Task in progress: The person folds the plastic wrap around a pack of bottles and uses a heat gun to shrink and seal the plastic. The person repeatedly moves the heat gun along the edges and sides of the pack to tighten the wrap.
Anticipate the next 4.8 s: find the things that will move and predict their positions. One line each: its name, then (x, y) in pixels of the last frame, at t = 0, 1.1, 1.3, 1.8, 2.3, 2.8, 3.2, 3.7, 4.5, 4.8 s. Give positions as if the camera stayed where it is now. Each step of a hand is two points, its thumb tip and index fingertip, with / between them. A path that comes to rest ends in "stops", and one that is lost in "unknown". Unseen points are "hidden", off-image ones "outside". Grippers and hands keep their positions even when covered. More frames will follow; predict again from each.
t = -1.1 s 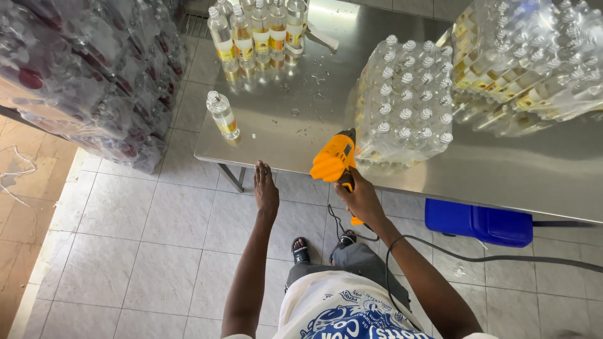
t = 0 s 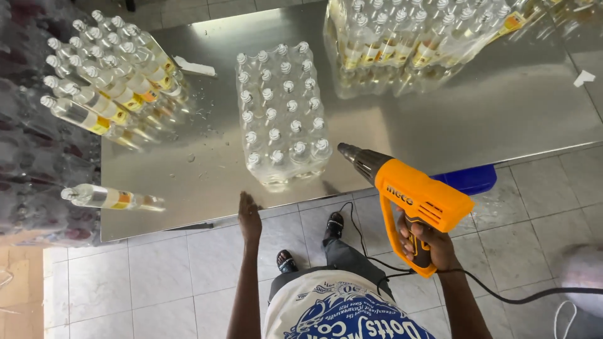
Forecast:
orange heat gun: (413, 196) (410, 80) (411, 74) (431, 37) (436, 33) (429, 68) (407, 41) (403, 66) (395, 98) (389, 105)
plastic-wrapped pack of bottles: (281, 113) (281, 113) (278, 108) (279, 109) (270, 103) (251, 80) (260, 61) stops
left hand: (252, 205)/(242, 190) (272, 189)/(259, 175) (273, 187)/(259, 175) (265, 177)/(262, 175) (237, 151)/(233, 145) (184, 78)/(185, 63) (181, 98)/(186, 98) (246, 149)/(247, 146) (248, 158)/(249, 154) (247, 168)/(248, 162)
right hand: (411, 225)/(406, 226) (416, 91)/(397, 100) (416, 84)/(398, 94) (433, 56)/(414, 60) (441, 46)/(424, 54) (432, 79)/(415, 86) (416, 52)/(392, 58) (413, 73)/(393, 85) (402, 110)/(385, 115) (394, 121)/(379, 123)

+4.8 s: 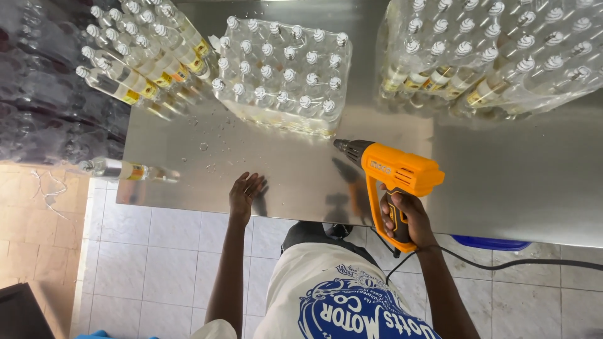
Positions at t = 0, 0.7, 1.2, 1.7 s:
orange heat gun: (396, 173) (304, 160) (268, 140) (328, 173)
left hand: (244, 180)/(249, 172) (240, 194)/(246, 186) (216, 161)/(225, 154) (218, 130)/(222, 132)
right hand: (393, 194)/(380, 188) (299, 180)/(299, 193) (264, 160)/(264, 173) (319, 197)/(322, 197)

